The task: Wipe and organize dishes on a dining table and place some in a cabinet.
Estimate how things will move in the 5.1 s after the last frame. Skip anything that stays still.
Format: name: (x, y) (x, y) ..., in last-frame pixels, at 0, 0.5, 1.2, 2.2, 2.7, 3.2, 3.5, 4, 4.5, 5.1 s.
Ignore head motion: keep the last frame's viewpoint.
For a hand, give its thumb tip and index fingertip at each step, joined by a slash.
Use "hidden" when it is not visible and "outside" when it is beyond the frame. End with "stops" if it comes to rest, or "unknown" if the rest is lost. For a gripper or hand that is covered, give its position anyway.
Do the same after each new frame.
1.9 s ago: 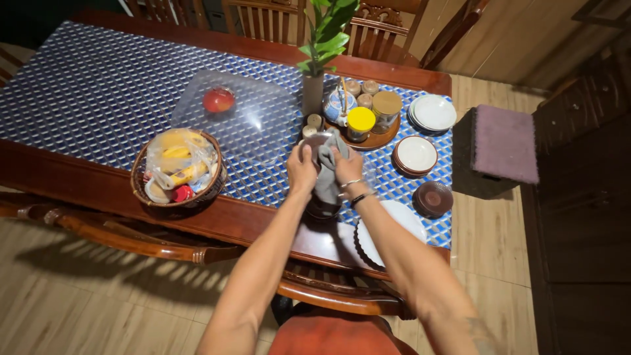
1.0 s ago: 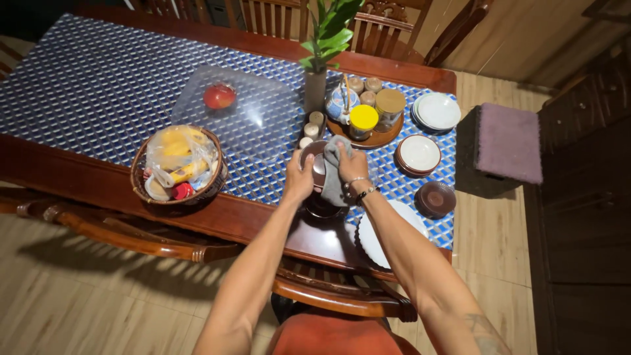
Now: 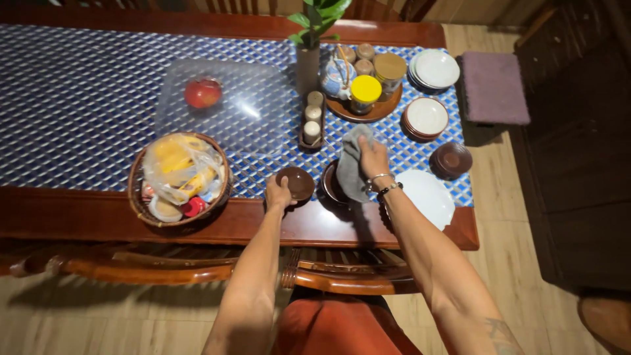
gray cloth: (352, 165) (374, 162) (357, 165) (345, 167) (348, 157) (362, 143) (356, 153) (351, 151) (356, 119) (342, 158)
brown saucer: (295, 183) (302, 194) stops
brown saucer: (336, 183) (336, 183) (320, 172) (309, 154) (321, 153) (348, 169) (321, 148) (323, 150) (334, 122) (293, 175)
left hand: (286, 176)/(283, 176) (305, 164)/(295, 166) (317, 172)/(315, 172) (291, 151)/(312, 152) (304, 148)/(316, 146) (335, 146)/(339, 146) (312, 143)/(319, 141) (316, 156)/(315, 159) (331, 127)/(322, 125) (281, 174)/(276, 174)
right hand: (360, 138)/(362, 154) (381, 135)/(378, 139) (358, 160)/(356, 160) (344, 197)/(333, 174) (342, 152)/(338, 142) (359, 158)/(353, 145) (343, 171)/(346, 154) (352, 156)/(351, 151) (353, 119)/(349, 117) (340, 144)/(344, 143)

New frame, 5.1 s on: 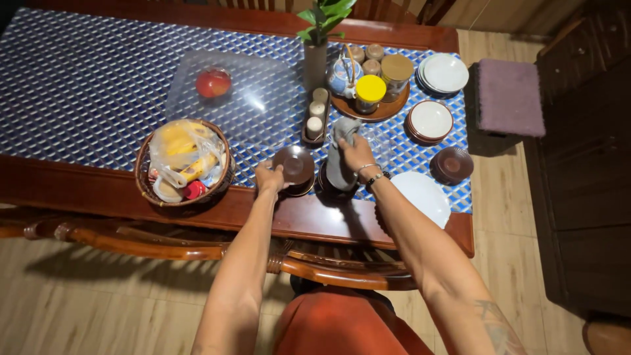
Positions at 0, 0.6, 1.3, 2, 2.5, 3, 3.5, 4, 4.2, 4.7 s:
gray cloth: (341, 153) (328, 159) (374, 151) (375, 146) (348, 149) (333, 171) (338, 156) (350, 138) (343, 157) (333, 161)
brown saucer: (293, 166) (295, 174) (297, 180) stops
black saucer with gold marks: (333, 180) (333, 180) (333, 180) (311, 153) (325, 164) (325, 153) (325, 141) (342, 134) (336, 152) (325, 168)
left hand: (281, 163)/(276, 163) (287, 175)/(281, 175) (323, 166)/(308, 157) (293, 146)/(290, 143) (312, 147)/(318, 154) (317, 150)/(321, 161) (307, 138)/(310, 141) (326, 140)/(326, 137) (320, 145)/(322, 142) (311, 147)/(311, 141)
right hand: (340, 138)/(344, 138) (324, 168)/(330, 159) (387, 123)/(386, 134) (390, 124)/(382, 129) (328, 178)/(320, 166) (338, 185)/(339, 180) (341, 151)/(346, 145) (360, 130)/(362, 123) (348, 143)/(347, 136) (336, 144)/(335, 138)

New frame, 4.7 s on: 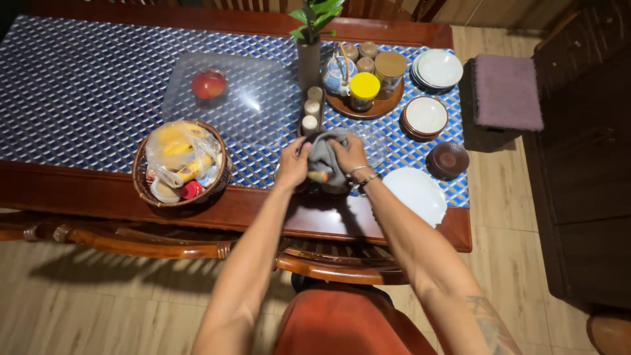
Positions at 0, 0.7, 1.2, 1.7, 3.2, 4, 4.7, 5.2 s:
gray cloth: (327, 158) (332, 164) (333, 154) (340, 163) (373, 157) (336, 167) (340, 160) (355, 138)
black saucer with gold marks: (319, 164) (322, 165) (323, 151) (299, 168) (294, 182) stops
black saucer with gold marks: (337, 176) (337, 176) (337, 176) (337, 176) (343, 166) (345, 153) (349, 140) (362, 136)
left hand: (306, 143)/(307, 138) (318, 138)/(318, 138) (319, 135)/(318, 140) (286, 160)/(284, 161) (318, 160)/(312, 163) (315, 132)/(315, 132) (304, 130)/(304, 132) (330, 123)/(329, 125)
right hand: (330, 141)/(330, 135) (328, 151)/(328, 150) (328, 145)/(326, 139) (343, 148)/(339, 149) (382, 140)/(378, 139) (339, 153)/(342, 158) (345, 144)/(346, 145) (354, 132)/(349, 129)

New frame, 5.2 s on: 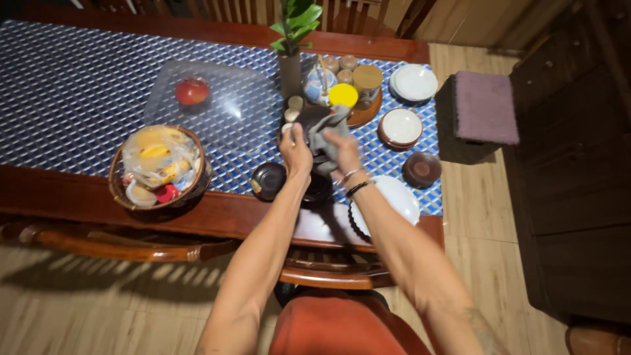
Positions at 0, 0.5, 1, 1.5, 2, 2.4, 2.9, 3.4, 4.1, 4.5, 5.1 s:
gray cloth: (326, 138) (336, 148) (332, 153) (322, 153) (322, 142) (322, 144) (333, 148) (322, 145) (320, 150) (322, 161) (311, 159)
black saucer with gold marks: (314, 129) (324, 160) (321, 168) (312, 151) (309, 131) (317, 157) (320, 145) (307, 136) (310, 136) (317, 172) (300, 150)
left hand: (302, 124)/(303, 127) (320, 135)/(317, 142) (314, 142)/(315, 141) (298, 136)/(296, 131) (285, 129)/(286, 136) (307, 139)/(307, 141) (305, 145)/(305, 141) (295, 138)/(290, 138) (292, 132)/(289, 137) (312, 158)/(312, 152) (298, 152)/(293, 146)
right hand: (325, 133)/(321, 130) (331, 148)/(328, 143) (327, 155)/(324, 151) (322, 148)/(319, 148) (320, 140)/(325, 139) (321, 141)/(322, 135) (328, 140)/(327, 134) (316, 142)/(319, 138) (318, 144)/(323, 140) (320, 155)/(320, 149) (309, 147)/(310, 143)

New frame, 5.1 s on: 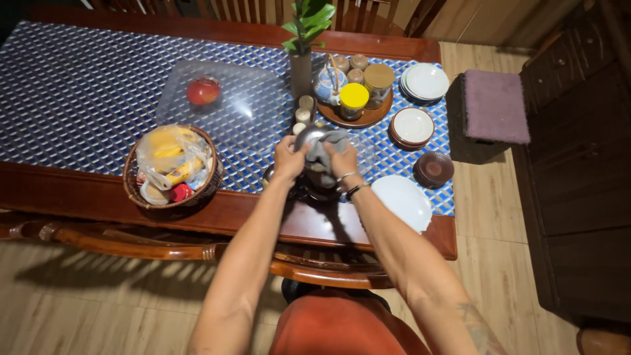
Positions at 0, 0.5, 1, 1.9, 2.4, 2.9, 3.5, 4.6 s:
gray cloth: (326, 155) (343, 155) (355, 160) (364, 163) (363, 166) (344, 174) (330, 151) (331, 150)
black saucer with gold marks: (314, 146) (276, 168) (284, 171) stops
black saucer with gold marks: (322, 186) (322, 186) (322, 186) (322, 186) (322, 186) (327, 174) (320, 155) (315, 146)
left hand: (313, 148)/(308, 142) (268, 167)/(261, 161) (300, 164)/(288, 165) (316, 177)/(300, 173) (307, 172)/(301, 170) (320, 170)/(312, 164) (316, 135)/(321, 138) (311, 136)/(311, 139)
right hand: (325, 143)/(326, 139) (355, 139)/(351, 142) (375, 141)/(364, 144) (381, 143)/(373, 148) (376, 148)/(371, 154) (352, 163)/(353, 169) (334, 146)/(331, 142) (333, 137)/(332, 140)

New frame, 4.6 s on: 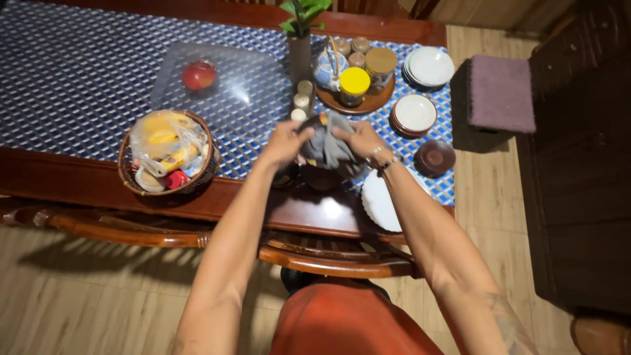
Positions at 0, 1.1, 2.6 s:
gray cloth: (330, 144) (334, 125) (348, 127)
black saucer with gold marks: (315, 138) (313, 122) (336, 106)
left hand: (310, 129)/(311, 131) (310, 121)/(307, 121) (333, 123)/(324, 120)
right hand: (333, 131)/(332, 134) (332, 113)/(330, 110) (347, 119)/(351, 117)

